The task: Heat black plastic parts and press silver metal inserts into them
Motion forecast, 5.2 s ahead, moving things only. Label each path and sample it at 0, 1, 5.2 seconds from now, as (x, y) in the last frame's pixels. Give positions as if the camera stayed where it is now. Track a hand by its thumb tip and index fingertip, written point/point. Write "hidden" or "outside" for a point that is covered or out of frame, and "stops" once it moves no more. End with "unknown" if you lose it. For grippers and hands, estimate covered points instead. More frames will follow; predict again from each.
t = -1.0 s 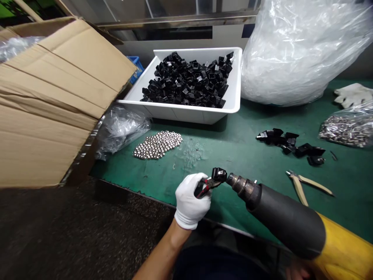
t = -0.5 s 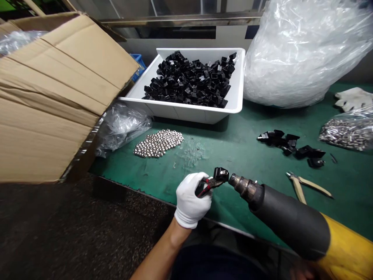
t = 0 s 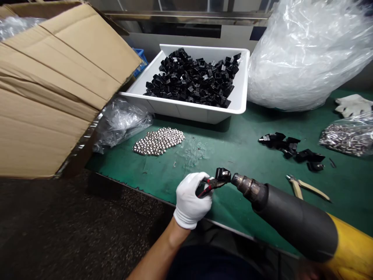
right hand: (221, 183)/(216, 176) (237, 194)/(222, 184) unknown

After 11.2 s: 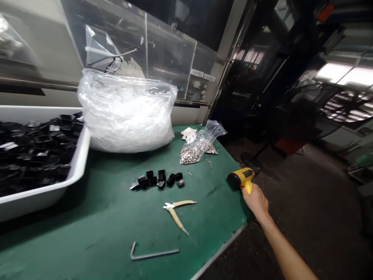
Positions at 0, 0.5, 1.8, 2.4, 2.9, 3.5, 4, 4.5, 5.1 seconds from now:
metal hex key: (150, 255) (150, 255) (135, 276) outside outside outside outside outside outside
right hand: (246, 187)/(252, 187) (200, 235)/(196, 224) outside outside outside outside outside outside outside

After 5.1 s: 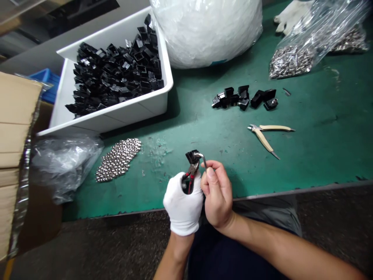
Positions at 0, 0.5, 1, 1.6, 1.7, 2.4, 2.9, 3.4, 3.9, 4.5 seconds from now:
red and black handled pliers: (191, 175) (192, 175) (199, 185) (196, 188) (196, 188) (198, 188) (199, 183) (201, 183) (199, 185) (197, 189)
black plastic part: (193, 157) (193, 159) (208, 168) (209, 176) (209, 177) (212, 179) (211, 171) (212, 167) (212, 174) (212, 184)
metal hex key: (205, 164) (206, 165) (222, 173) (226, 180) (226, 180) (230, 179) (229, 172) (229, 171) (230, 178) (230, 186)
left hand: (197, 176)/(190, 179) (197, 176)/(189, 177) (198, 184)/(192, 180) (194, 186)/(193, 184) (194, 186)/(193, 184) (195, 186)/(193, 186) (195, 184)/(193, 183) (200, 184)/(198, 181) (194, 185)/(194, 181) (191, 187)/(192, 186)
right hand: (212, 170)/(202, 167) (211, 172)/(202, 173) (228, 181)/(216, 180) (233, 187)/(224, 193) (233, 186)/(226, 195) (238, 183)/(232, 197) (234, 174)/(228, 188) (236, 173)/(224, 181) (234, 183)/(226, 191) (234, 190)/(231, 205)

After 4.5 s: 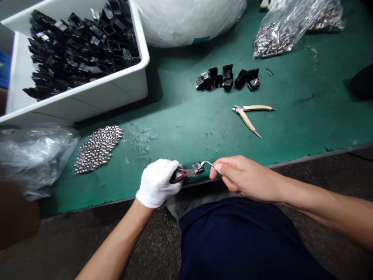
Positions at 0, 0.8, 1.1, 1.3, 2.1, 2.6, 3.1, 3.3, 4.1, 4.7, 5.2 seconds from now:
red and black handled pliers: (183, 173) (182, 172) (184, 172) (190, 171) (174, 178) (177, 171) (178, 171) (176, 162) (177, 156) (180, 164) (171, 171)
black plastic part: (198, 168) (192, 155) (192, 153) (194, 150) (190, 165) (187, 156) (187, 154) (187, 144) (200, 141) stops
metal hex key: (212, 165) (206, 154) (207, 153) (208, 153) (208, 162) (211, 151) (213, 151) (216, 147) (231, 140) (214, 150) (191, 162)
small silver metal insert: hidden hidden hidden hidden hidden (195, 154) (196, 148) (199, 145) (217, 135) (202, 144) (182, 159)
left hand: (177, 172)/(178, 171) (183, 174)/(185, 171) (188, 172)/(190, 175) (196, 172)/(196, 177) (170, 178)/(174, 174) (175, 174)/(179, 172) (177, 173)/(180, 170) (176, 164)/(177, 163) (174, 162)/(174, 154) (178, 171)/(175, 162) (164, 181)/(161, 174)
right hand: (216, 168)/(213, 182) (213, 160)/(204, 167) (212, 164)/(201, 163) (211, 168)/(200, 162) (216, 168)/(218, 180) (217, 150)/(212, 168) (215, 149)/(212, 161) (219, 146)/(214, 157) (235, 141)/(228, 147) (217, 151)/(209, 159) (193, 159)/(189, 165)

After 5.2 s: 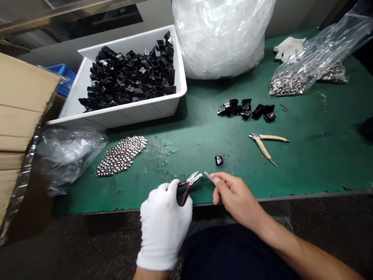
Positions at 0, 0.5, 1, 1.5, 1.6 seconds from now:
red and black handled pliers: (189, 185) (192, 186) (197, 188) stops
metal hex key: (211, 179) (217, 173) (223, 182) (223, 179) (221, 178)
left hand: (182, 194)/(179, 186) (185, 197)/(181, 183) (191, 198)/(186, 187) stops
right hand: (214, 177)/(208, 182) (222, 179)/(217, 177) (229, 186)/(223, 186) (227, 178)/(219, 181) (225, 178)/(218, 180)

